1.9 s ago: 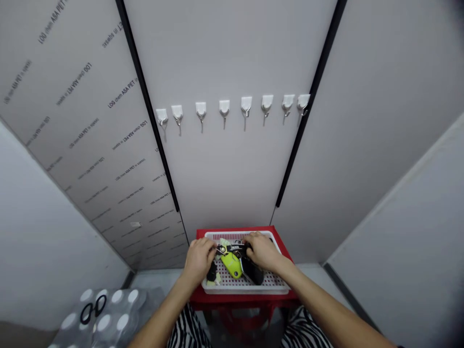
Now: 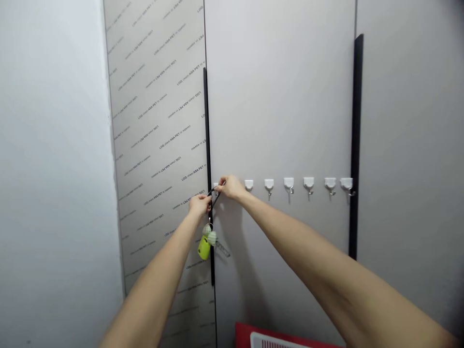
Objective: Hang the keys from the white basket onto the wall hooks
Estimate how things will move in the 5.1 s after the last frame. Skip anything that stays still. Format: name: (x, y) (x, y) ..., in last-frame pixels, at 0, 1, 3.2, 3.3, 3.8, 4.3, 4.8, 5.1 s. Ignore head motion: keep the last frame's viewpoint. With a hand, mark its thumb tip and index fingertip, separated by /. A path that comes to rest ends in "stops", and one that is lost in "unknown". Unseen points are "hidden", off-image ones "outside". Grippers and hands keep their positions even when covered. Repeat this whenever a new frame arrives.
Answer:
keys with green charms and black strap: (209, 235) (219, 245) (223, 248) (222, 239) stops
left hand: (213, 196)/(210, 200) (220, 202)/(213, 192) (219, 218)/(221, 206) (229, 240)/(231, 228) outside outside outside outside
right hand: (215, 189)/(219, 189) (319, 343)/outside unknown

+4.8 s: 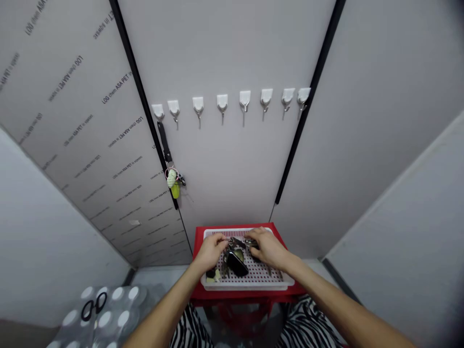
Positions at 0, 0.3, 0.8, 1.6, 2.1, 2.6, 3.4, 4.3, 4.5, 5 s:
black key fob with brown strap: (236, 259) (226, 253) (217, 200) (184, 161) stops
keys with round brass charm: (233, 258) (233, 258) (233, 258) hidden hidden (232, 255) (225, 234) (218, 226) (221, 193) (200, 139)
left hand: (227, 241)/(229, 246) (221, 236)/(226, 239) (212, 181)/(213, 181) (179, 145)/(180, 144) (210, 234)/(215, 227) (227, 264)/(231, 253) (226, 226)/(225, 230) (220, 208)/(225, 209) (214, 171)/(218, 172) (192, 125)/(195, 120)
right hand: (252, 247)/(243, 238) (238, 238)/(236, 240) (207, 167)/(205, 160) (176, 128)/(177, 126) (233, 253)/(230, 256) (241, 266)/(230, 252) (230, 224)/(230, 234) (230, 209)/(227, 206) (219, 176)/(220, 184) (202, 117)/(198, 120)

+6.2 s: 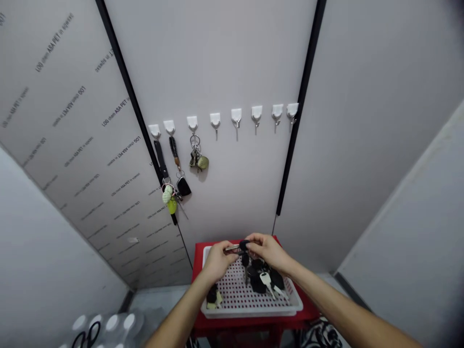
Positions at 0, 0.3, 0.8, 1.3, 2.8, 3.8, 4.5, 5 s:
black keys with silver clip: (241, 251) (239, 248) (223, 222) (211, 197) (227, 196) (218, 157) stops
small bunch of black-headed keys: hidden hidden hidden hidden hidden (253, 272) (240, 272) (234, 231)
left hand: (236, 256)/(237, 254) (234, 251)/(237, 238) (221, 215)/(223, 217) (208, 187)/(209, 191) (222, 168)/(218, 174) (242, 261)/(244, 254) (234, 261)/(236, 257) (233, 220)/(233, 215)
right hand: (246, 247)/(244, 246) (244, 243)/(239, 241) (228, 213)/(223, 214) (225, 186)/(220, 182) (219, 175)/(218, 179) (259, 256)/(254, 254) (262, 268)/(254, 269) (238, 221)/(238, 226)

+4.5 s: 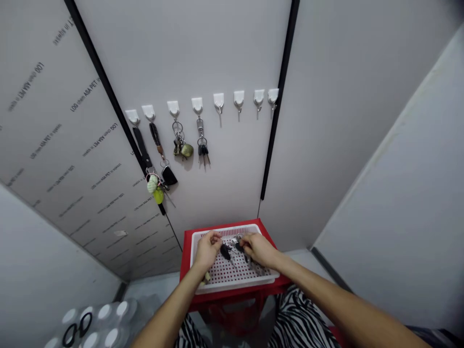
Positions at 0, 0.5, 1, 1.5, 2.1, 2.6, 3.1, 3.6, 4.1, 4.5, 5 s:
small bunch of black-headed keys: (227, 251) (220, 215) (216, 126) (222, 129) stops
black-headed keys on a ring: hidden (246, 241) (246, 241) (246, 241) (235, 249) (238, 249) (237, 188) (242, 120) (240, 127) stops
black and silver keys: (244, 258) (244, 258) (244, 258) (244, 258) (244, 258) (244, 258) (244, 258) (244, 258) (244, 258) (241, 265) (235, 265)
left hand: (221, 242)/(222, 238) (218, 204)/(218, 199) (208, 126)/(215, 119) (215, 151)/(218, 141) (227, 244)/(234, 233) unknown
right hand: (246, 246)/(239, 248) (222, 204)/(223, 209) (219, 114)/(219, 116) (230, 128)/(227, 125) (243, 246)/(238, 241) (242, 240)/(234, 240) (238, 179)/(239, 185) (247, 106)/(247, 110) (251, 122)/(248, 122) (246, 260)/(240, 251) (244, 261)/(237, 266)

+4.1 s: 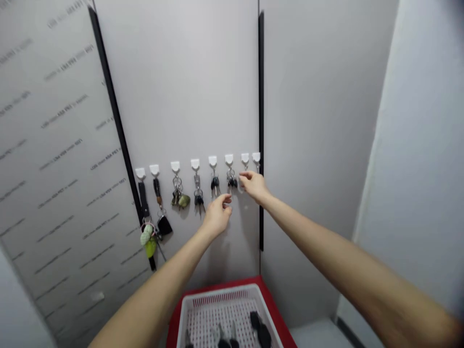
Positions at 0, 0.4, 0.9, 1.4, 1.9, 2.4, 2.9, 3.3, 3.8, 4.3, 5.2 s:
black and silver keys: (228, 339) outside outside (223, 298) (232, 262) (253, 194) (245, 172) (248, 176) stops
large black key with fob: (261, 330) (261, 330) (261, 330) (261, 330) (261, 330) (261, 330) (261, 330) (261, 330) (260, 334) (259, 330) (262, 176)
left hand: (229, 209)/(233, 196) (228, 336)/(233, 313) outside/(231, 341) (225, 284)/(222, 290) (232, 247)/(233, 242) (247, 204)/(250, 193) (249, 198)/(253, 189) (241, 269)/(244, 259) (249, 342)/(254, 322) (257, 333)/(261, 315) (245, 213)/(247, 205)
right hand: (239, 178)/(237, 177) (243, 340)/(236, 326) (241, 343)/outside (226, 303)/(224, 294) (233, 255)/(233, 258) (252, 184)/(250, 187) (249, 162)/(247, 166) (255, 216)/(251, 207) (256, 314)/(256, 313) (260, 306)/(254, 310) (264, 165)/(260, 164)

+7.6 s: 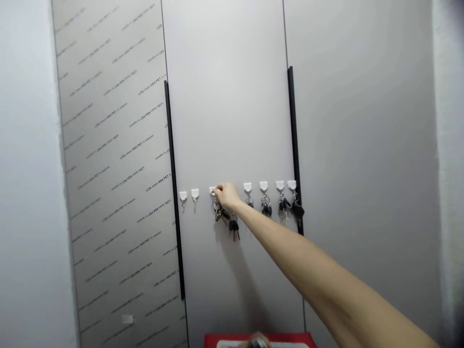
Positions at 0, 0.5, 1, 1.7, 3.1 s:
keys with round brass charm: (220, 211) (215, 223) (240, 266) outside hidden
black keys with silver clip: (233, 224) (233, 224) (233, 224) (234, 188) hidden
small bunch of black-headed keys: (250, 204) (250, 204) (250, 204) (240, 194) hidden
right hand: (216, 192)/(214, 195) (208, 208)/(209, 212) (259, 264)/(253, 257) (247, 192)/(244, 195) (269, 206)/(269, 205)

